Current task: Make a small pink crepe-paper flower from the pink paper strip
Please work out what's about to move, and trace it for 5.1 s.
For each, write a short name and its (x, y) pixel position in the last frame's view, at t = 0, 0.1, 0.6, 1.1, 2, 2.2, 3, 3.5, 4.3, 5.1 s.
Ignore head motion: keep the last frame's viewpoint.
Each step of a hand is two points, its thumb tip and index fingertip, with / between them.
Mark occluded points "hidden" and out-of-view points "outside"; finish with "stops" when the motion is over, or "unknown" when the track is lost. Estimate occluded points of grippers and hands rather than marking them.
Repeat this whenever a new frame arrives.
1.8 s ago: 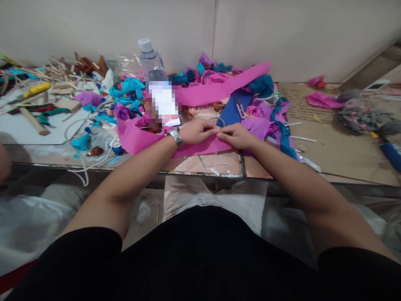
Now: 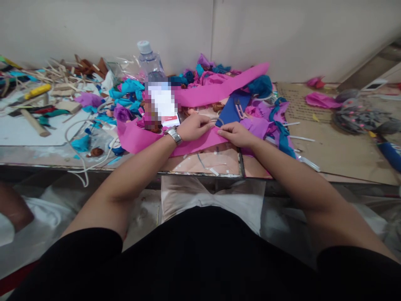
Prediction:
left hand: (215, 125)/(203, 131) (216, 126)/(206, 132) (216, 130)/(210, 134) (214, 122)/(205, 128) (215, 125)/(208, 130) (212, 120)/(207, 125) (215, 124)/(209, 128) (213, 122)/(210, 127) (217, 125)/(211, 130) (217, 126)/(213, 131)
right hand: (215, 132)/(226, 139) (215, 133)/(226, 139) (215, 135)/(226, 140) (215, 132)/(227, 137) (215, 132)/(227, 137) (216, 133)/(226, 138) (216, 131)/(225, 138) (217, 128)/(223, 136) (216, 130)/(217, 124) (217, 130)/(217, 129)

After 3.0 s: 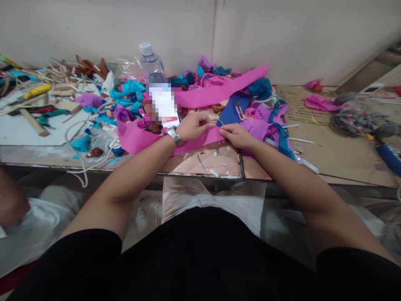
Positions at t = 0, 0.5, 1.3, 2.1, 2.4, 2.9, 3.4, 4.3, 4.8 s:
right hand: (216, 132)/(224, 139) (217, 129)/(223, 137) (216, 131)/(217, 125) (217, 131)/(217, 130) stops

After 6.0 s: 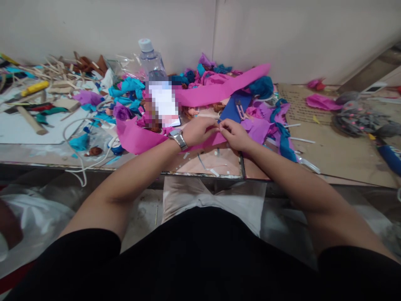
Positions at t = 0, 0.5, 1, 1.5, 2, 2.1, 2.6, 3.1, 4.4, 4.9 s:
left hand: (218, 129)/(216, 132) (216, 130)/(215, 132) (215, 131)/(214, 132) (215, 128)/(214, 131) (211, 120)/(208, 128) (211, 120)/(207, 126) (216, 127)/(212, 133) (214, 127)/(216, 127) (220, 127)/(212, 133) (218, 127)/(213, 132)

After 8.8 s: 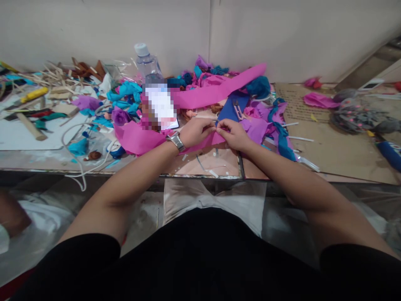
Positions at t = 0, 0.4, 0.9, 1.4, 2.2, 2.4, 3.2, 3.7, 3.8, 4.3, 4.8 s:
left hand: (214, 129)/(213, 132) (214, 130)/(213, 133) (215, 130)/(214, 132) (214, 130)/(213, 134) (214, 131)/(212, 133) (215, 131)/(214, 132) (211, 127)/(209, 128) (204, 126)/(210, 123) (205, 128)/(212, 125) (208, 134)/(214, 131) (210, 126)/(209, 129)

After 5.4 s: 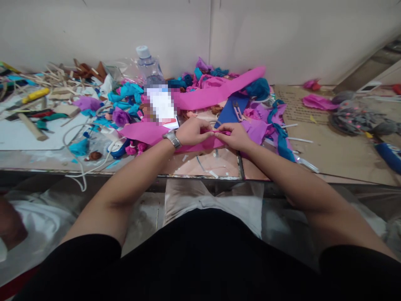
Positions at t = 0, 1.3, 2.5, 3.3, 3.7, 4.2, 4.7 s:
left hand: (214, 134)/(211, 136) (205, 131)/(212, 135) (215, 130)/(209, 135) stops

